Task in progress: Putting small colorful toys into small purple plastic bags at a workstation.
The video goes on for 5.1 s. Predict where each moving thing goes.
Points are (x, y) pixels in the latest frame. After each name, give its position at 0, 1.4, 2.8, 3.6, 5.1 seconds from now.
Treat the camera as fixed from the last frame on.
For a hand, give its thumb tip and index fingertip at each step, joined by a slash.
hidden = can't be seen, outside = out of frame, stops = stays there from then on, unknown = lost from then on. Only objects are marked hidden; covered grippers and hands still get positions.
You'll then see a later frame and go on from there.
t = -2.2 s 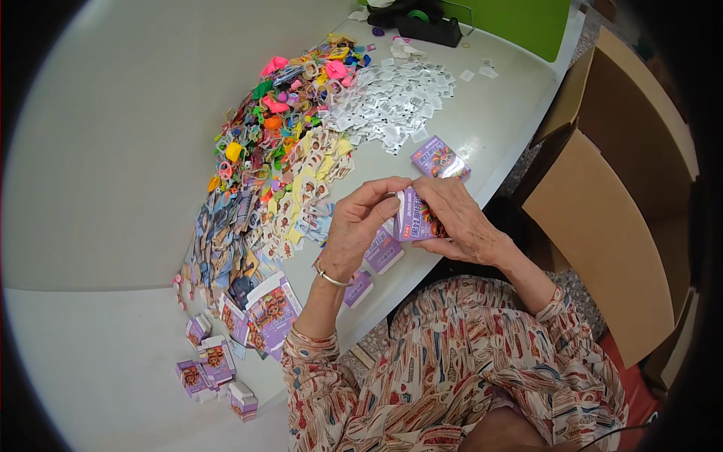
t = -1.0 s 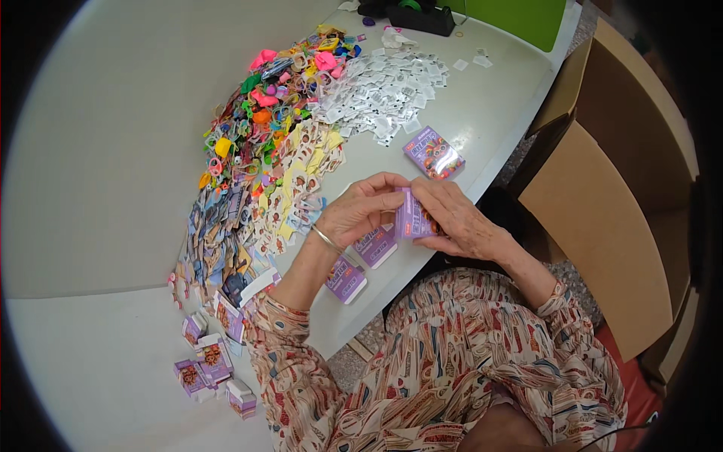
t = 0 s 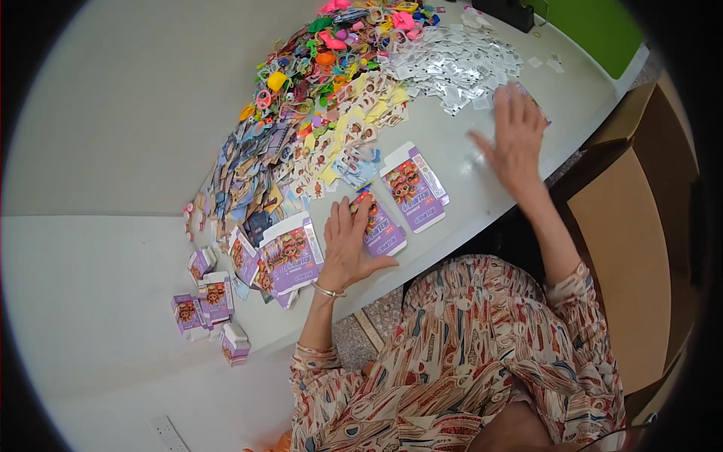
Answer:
purple printed carton: (376, 227) (440, 187) (436, 191) (443, 199) (443, 193)
light blue picture card: (356, 166) (329, 173) hidden hidden hidden
left hand: (395, 261)/(365, 201) (310, 174)/(310, 180) (383, 165)/(387, 164) (378, 170)/(384, 165) (343, 191)/(331, 181)
right hand: (480, 128)/(501, 88) (450, 218)/(451, 165) (444, 224)/(450, 170) (451, 231)/(456, 179) (445, 228)/(456, 173)

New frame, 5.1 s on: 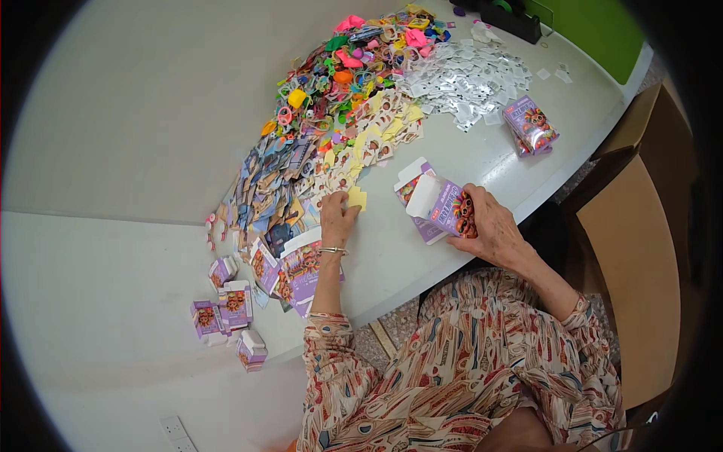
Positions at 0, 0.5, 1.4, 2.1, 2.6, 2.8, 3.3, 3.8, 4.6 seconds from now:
purple printed carton: (452, 209) (450, 208) (484, 192) (495, 184) (482, 188) (487, 190) (487, 189) (490, 189) (492, 201)
left hand: (358, 208)/(347, 198) (350, 208)/(344, 206) (453, 133)/(452, 127) (443, 128)/(440, 132) (459, 173)/(461, 168) (465, 174)/(466, 168) (468, 173)/(471, 164) (456, 169)/(456, 155) (474, 198)/(476, 173)
right hand: (455, 242)/(465, 189) (454, 241)/(464, 189) (474, 226)/(496, 177) (486, 214)/(514, 170) (479, 217)/(501, 174) (479, 216)/(505, 172) (478, 213)/(508, 163) (475, 211)/(509, 162) (483, 218)/(497, 171)

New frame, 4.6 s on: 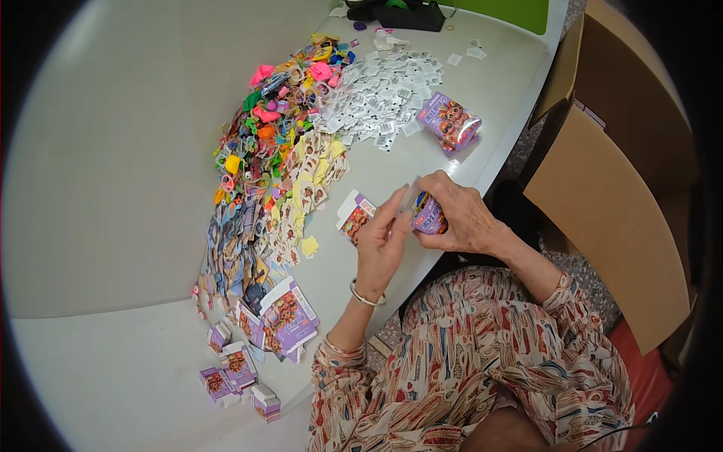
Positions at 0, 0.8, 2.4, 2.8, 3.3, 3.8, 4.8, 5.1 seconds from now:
purple printed carton: (428, 214) (430, 215) (427, 210) (442, 97) (454, 111) stops
purple printed carton: (360, 221) (360, 221) (360, 221) (360, 221) (367, 233) (360, 221) (381, 233) (377, 241)
yellow-backed sticker: hidden hidden hidden hidden hidden hidden (298, 235) (334, 226)
left hand: (408, 217)/(404, 192) (420, 220)/(419, 200) (411, 222)/(407, 204) (372, 230)/(338, 206) (406, 258)/(366, 210) (407, 242)/(381, 202) (290, 234)/(290, 238) (324, 225)/(323, 224)
right hand: (424, 233)/(422, 184) (425, 233)/(435, 176) (416, 230)/(428, 176) (428, 111)/(445, 62) (394, 230)/(399, 189) (381, 229)/(390, 197) (397, 247)/(402, 213) (396, 258)/(398, 223)

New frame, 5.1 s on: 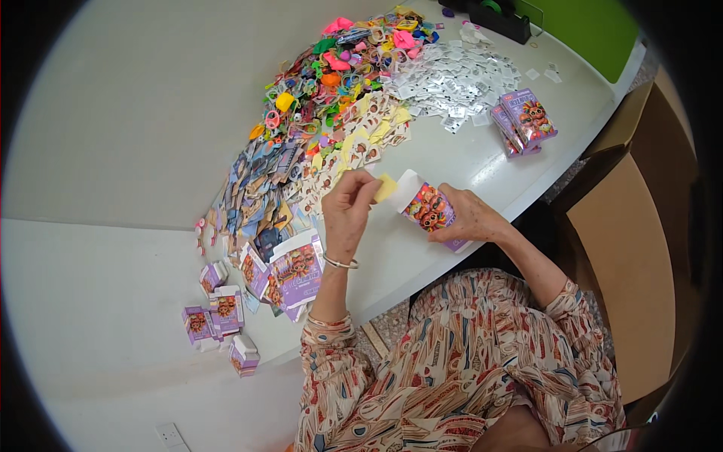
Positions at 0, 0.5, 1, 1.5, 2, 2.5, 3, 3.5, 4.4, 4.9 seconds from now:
purple printed carton: (433, 211) (435, 208) (441, 205) (448, 221) (447, 221) (444, 218) (446, 222) (447, 222) (450, 195) (447, 195)
left hand: (375, 183)/(374, 182) (353, 175)/(351, 169) (420, 204)/(420, 188) (426, 210)/(422, 191) (429, 225)/(421, 206) (433, 222)/(424, 203) (427, 210)/(429, 204) (425, 218)/(430, 210) (352, 203)/(342, 197) (346, 204)/(341, 199)
right hand: (434, 238)/(442, 205) (435, 235)/(444, 201) (433, 233)/(445, 202) (436, 190)/(435, 175) (433, 242)/(435, 188) (438, 242)/(439, 183) (440, 244)/(438, 190) (438, 245)/(438, 188) (444, 214)/(460, 166) (444, 218)/(454, 170)

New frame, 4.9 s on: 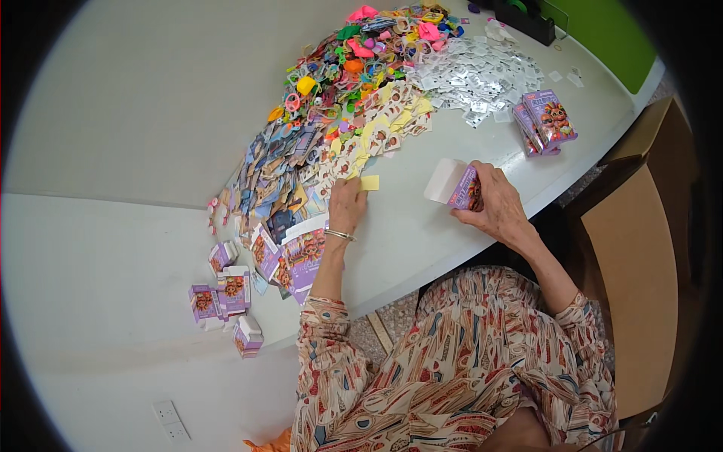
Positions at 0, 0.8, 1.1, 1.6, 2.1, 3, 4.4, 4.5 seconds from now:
purple printed carton: (465, 189) (442, 201) (441, 201) (442, 200) (455, 191) (504, 174) (456, 190) (453, 189)
yellow-backed sticker: (368, 183) (382, 188) (406, 191) (425, 190) (444, 181) hidden hidden hidden
white cartoon sticker: hidden (365, 171) (384, 176) (392, 182) hidden hidden hidden hidden
left hand: (361, 191)/(357, 185) (371, 182)/(375, 179) (394, 186)/(395, 177) (399, 187)/(403, 180) (408, 182)/(396, 163) (457, 115)/(449, 113) (310, 140)/(305, 143) (305, 144)/(301, 146)
right hand: (460, 212)/(473, 165) (452, 223)/(461, 187) (445, 228)/(460, 193) (441, 228)/(459, 192) (455, 220)/(476, 187) (487, 194)/(518, 170) (444, 210)/(463, 164) (443, 210)/(461, 164)

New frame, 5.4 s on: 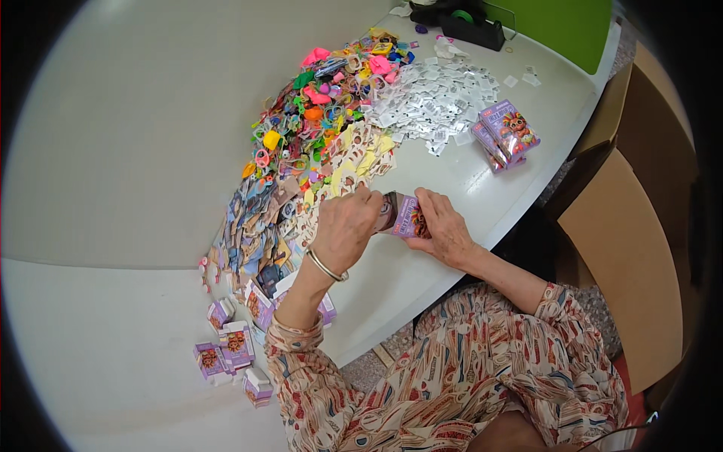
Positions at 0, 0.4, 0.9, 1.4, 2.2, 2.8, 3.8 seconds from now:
purple printed carton: (410, 217) (411, 217) (412, 219) (411, 218) (412, 217) (414, 218) (435, 195)
brown picture card: (385, 211) (386, 214) (393, 212) (399, 213) (401, 213) (402, 213) (428, 185)
green plastic toy: hidden hidden hidden hidden (327, 155) (360, 204) (388, 230)
left hand: (370, 208)/(371, 204) (377, 210)/(372, 206) (382, 206)/(382, 199) (311, 151)/(307, 152) (314, 153)/(316, 147) (343, 203)/(350, 200) (365, 208)/(365, 205)
right hand: (413, 243)/(417, 188) (412, 241)/(421, 190) (413, 242)/(421, 191) (410, 241)/(421, 191) (410, 241)/(422, 191) (411, 239)/(422, 192) (416, 218)/(439, 173)

